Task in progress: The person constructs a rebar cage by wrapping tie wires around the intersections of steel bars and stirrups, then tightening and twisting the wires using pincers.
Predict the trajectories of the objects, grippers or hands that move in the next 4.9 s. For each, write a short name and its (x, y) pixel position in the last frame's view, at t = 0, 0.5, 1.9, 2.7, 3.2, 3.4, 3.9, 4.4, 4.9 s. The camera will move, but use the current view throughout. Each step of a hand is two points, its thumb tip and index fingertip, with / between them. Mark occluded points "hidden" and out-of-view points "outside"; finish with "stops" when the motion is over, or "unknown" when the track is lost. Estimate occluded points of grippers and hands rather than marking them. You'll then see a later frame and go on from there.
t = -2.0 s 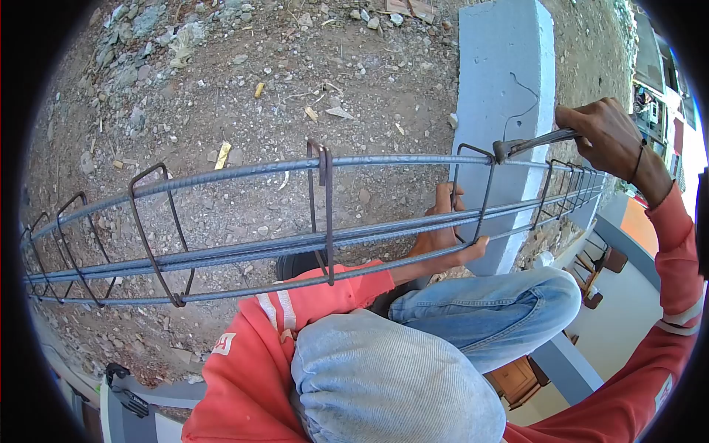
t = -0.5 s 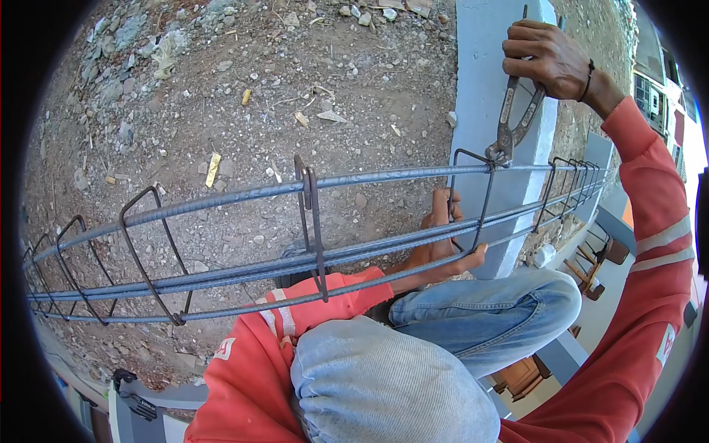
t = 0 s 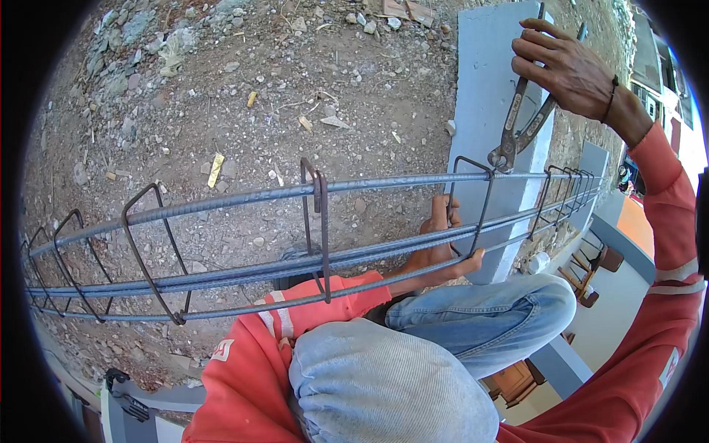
steel pincers: (527, 113) (523, 118) (556, 161) (565, 151) (567, 169) (568, 170) (607, 203) (547, 237) (556, 222)
thin tie wire: (497, 171) (496, 174) (529, 197) (526, 94) (540, 142) (532, 146) (539, 219) (537, 278) (589, 262)
left hand: (477, 252)/(458, 204) (478, 251)/(457, 204) (482, 254)/(459, 209) (482, 254)/(460, 209) (483, 258)/(460, 211) (481, 255)/(460, 211) (438, 324)/(432, 287) (546, 250)/(537, 259) (539, 221)/(525, 224)
right hand: (527, 66)/(520, 61) (529, 92)/(530, 82) (593, 140)/(566, 111) (587, 127)/(601, 115) (624, 182)/(609, 145) (607, 160)/(592, 124) (605, 246)/(624, 224) (548, 266)/(549, 267) (549, 252)/(555, 236)

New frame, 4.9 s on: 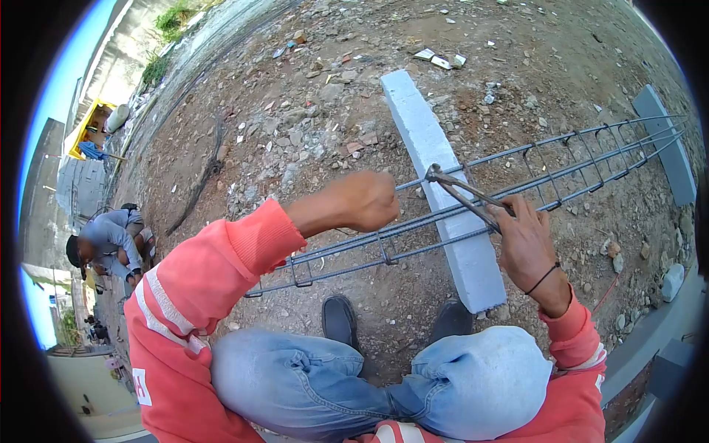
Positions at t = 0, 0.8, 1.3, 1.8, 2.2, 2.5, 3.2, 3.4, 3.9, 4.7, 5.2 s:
steel pincers: (468, 195) (444, 204) (421, 214) stops
thin tie wire: (440, 193) (436, 67) (380, 91) (460, 245) (428, 260) (419, 255) (405, 281) (408, 267) stops
left hand: (391, 202)/(369, 210) (433, 62)/(441, 68) (306, 61)/(335, 59) (349, 224)/(408, 237) (369, 247)/(362, 242) (383, 261)/(380, 258) (382, 260)/(375, 253) stops
right hand: (509, 232)/(495, 209) (448, 89)/(431, 89) (334, 132)/(346, 117) (438, 272)/(439, 234) (398, 272)/(407, 263) (391, 266)/(397, 259) (398, 290)/(398, 286) (394, 274)/(394, 271) stops

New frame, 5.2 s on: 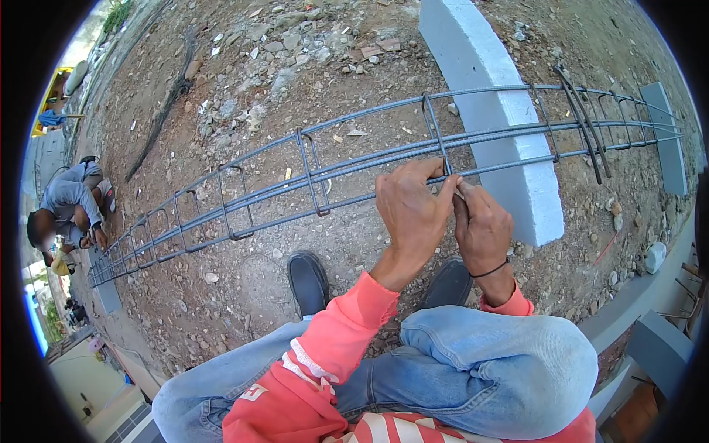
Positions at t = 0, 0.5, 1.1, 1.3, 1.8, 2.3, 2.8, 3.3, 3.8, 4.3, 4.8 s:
steel pincers: (584, 120) (584, 120) (584, 120) (584, 120) (584, 120) (584, 120) (584, 120) (584, 120) (590, 113) (610, 122) (471, 250)
thin tie wire: (459, 185) (462, 171) (459, 164) (460, 165) (465, 183) (458, 197) (467, 183) (455, 197) stops
left hand: (457, 178)/(440, 168) (448, 174)/(447, 168) (457, 183)/(450, 173) (457, 184)/(448, 175) (456, 182)/(450, 170) (448, 188)/(458, 178) (444, 195)/(460, 176) (431, 144)/(398, 146) (444, 124)/(439, 130) (456, 120)/(446, 129) (457, 122)/(449, 131)
right hand: (457, 194)/(460, 192) (475, 160)/(479, 156) (468, 151)/(472, 144) (466, 150)/(476, 151) (479, 200)/(480, 184) (461, 216)/(465, 213) (476, 182)/(480, 184) (461, 199)/(464, 186) (584, 125)/(596, 120) (603, 122)/(601, 121) (472, 276)/(474, 274)

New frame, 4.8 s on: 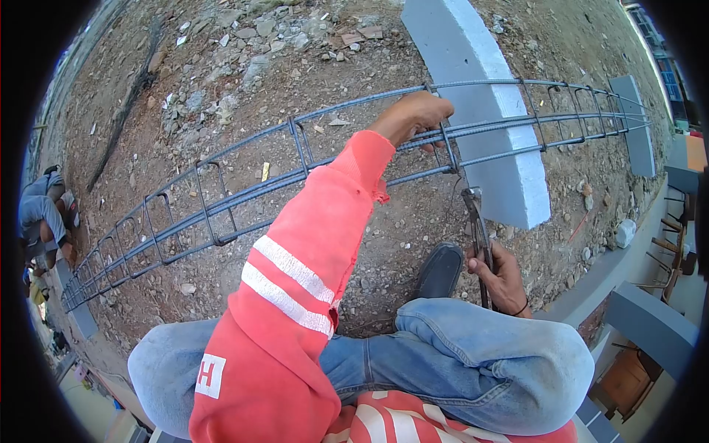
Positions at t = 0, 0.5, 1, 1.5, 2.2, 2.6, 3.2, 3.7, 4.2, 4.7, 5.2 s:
steel pincers: (480, 238) (494, 226) (499, 209) (487, 207) (455, 218) (464, 224) (466, 217) (461, 227) (475, 218) (468, 213) (469, 227)
thin tie wire: (456, 187) (456, 187) (456, 187) (455, 186) (446, 179) (456, 175) (457, 172) (449, 177) (455, 174) stops
left hand: (452, 113)/(440, 121) (449, 110)/(439, 120) (453, 108)/(442, 118) (441, 108)/(442, 117) (436, 110)/(430, 122) (436, 109)/(430, 119) (441, 111)/(438, 123) (434, 109)/(431, 122) (440, 109)/(432, 119) stops
right hand: (471, 262)/(472, 259) (508, 257)/(499, 226) (515, 243)/(511, 206) (508, 235)/(505, 223) (451, 232)/(457, 230) (465, 275)/(453, 248) (451, 234)/(461, 237) (456, 279)/(451, 270) (485, 252)/(491, 225) (456, 228)/(467, 237) (458, 270)/(459, 266)

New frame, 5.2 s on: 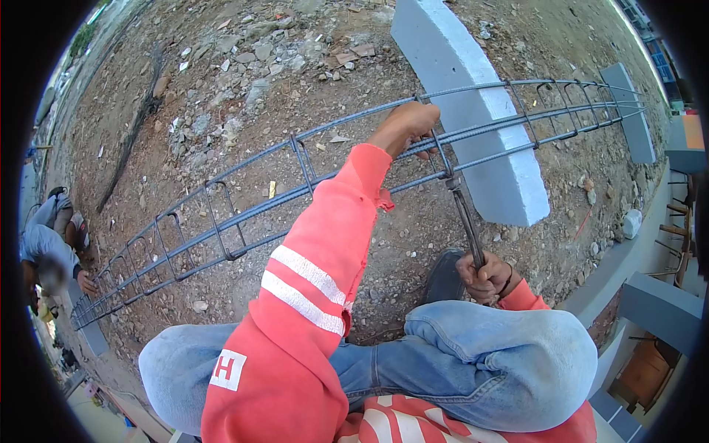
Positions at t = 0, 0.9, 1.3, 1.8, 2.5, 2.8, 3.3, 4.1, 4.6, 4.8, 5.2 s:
steel pincers: (469, 228) (456, 233) (465, 231) (459, 247) (490, 123) (504, 110) (507, 118) (513, 132) stops
thin tie wire: (452, 179) (449, 179) (459, 175) (436, 140) (380, 68) (382, 107) (319, 166) (305, 302) (318, 233) (325, 227) (327, 228)
left hand: (433, 117)/(427, 126) (451, 127)/(402, 133) (484, 173)/(459, 151) (478, 173)/(472, 162) (378, 77)/(357, 87) (373, 105)/(359, 108) (282, 159)/(290, 142) (315, 319)/(325, 314) (284, 225)/(284, 214) (309, 223)/(307, 213) (322, 219)/(313, 212)
right hand: (462, 271)/(463, 268) (456, 270)/(455, 237) (493, 246)/(488, 275) (491, 264)/(449, 275) (523, 161)/(518, 120) (502, 130)/(503, 104) (326, 146)/(332, 170) (387, 242)/(387, 237) (347, 240)/(343, 244) (339, 233)/(335, 235) (333, 237)/(333, 239)

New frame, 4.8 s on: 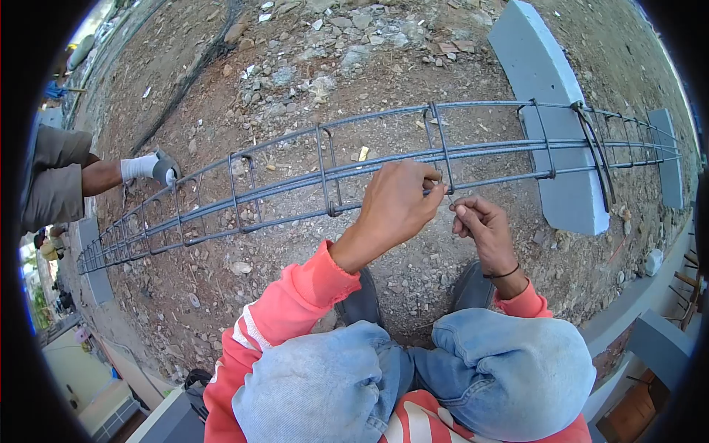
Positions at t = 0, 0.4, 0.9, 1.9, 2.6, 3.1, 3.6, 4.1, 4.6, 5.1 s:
thin tie wire: (449, 198) (451, 199) (458, 187) (455, 188) stops
left hand: (442, 189)/(433, 181) (455, 189)/(441, 181) (451, 188)/(446, 181) (455, 192)/(447, 183) (452, 199)/(455, 193) (456, 198)/(453, 192) (452, 201)/(453, 194) (447, 210)/(456, 196) (413, 203)/(420, 196) (424, 128)/(437, 152)
right hand: (459, 207)/(451, 209) (455, 209)/(449, 212) (468, 174)/(474, 170) (463, 198)/(452, 169) (455, 210)/(455, 202) (458, 176)/(451, 168) (457, 194)/(454, 191) (456, 201)/(454, 197) (461, 191)/(456, 203) (460, 189)/(455, 206)

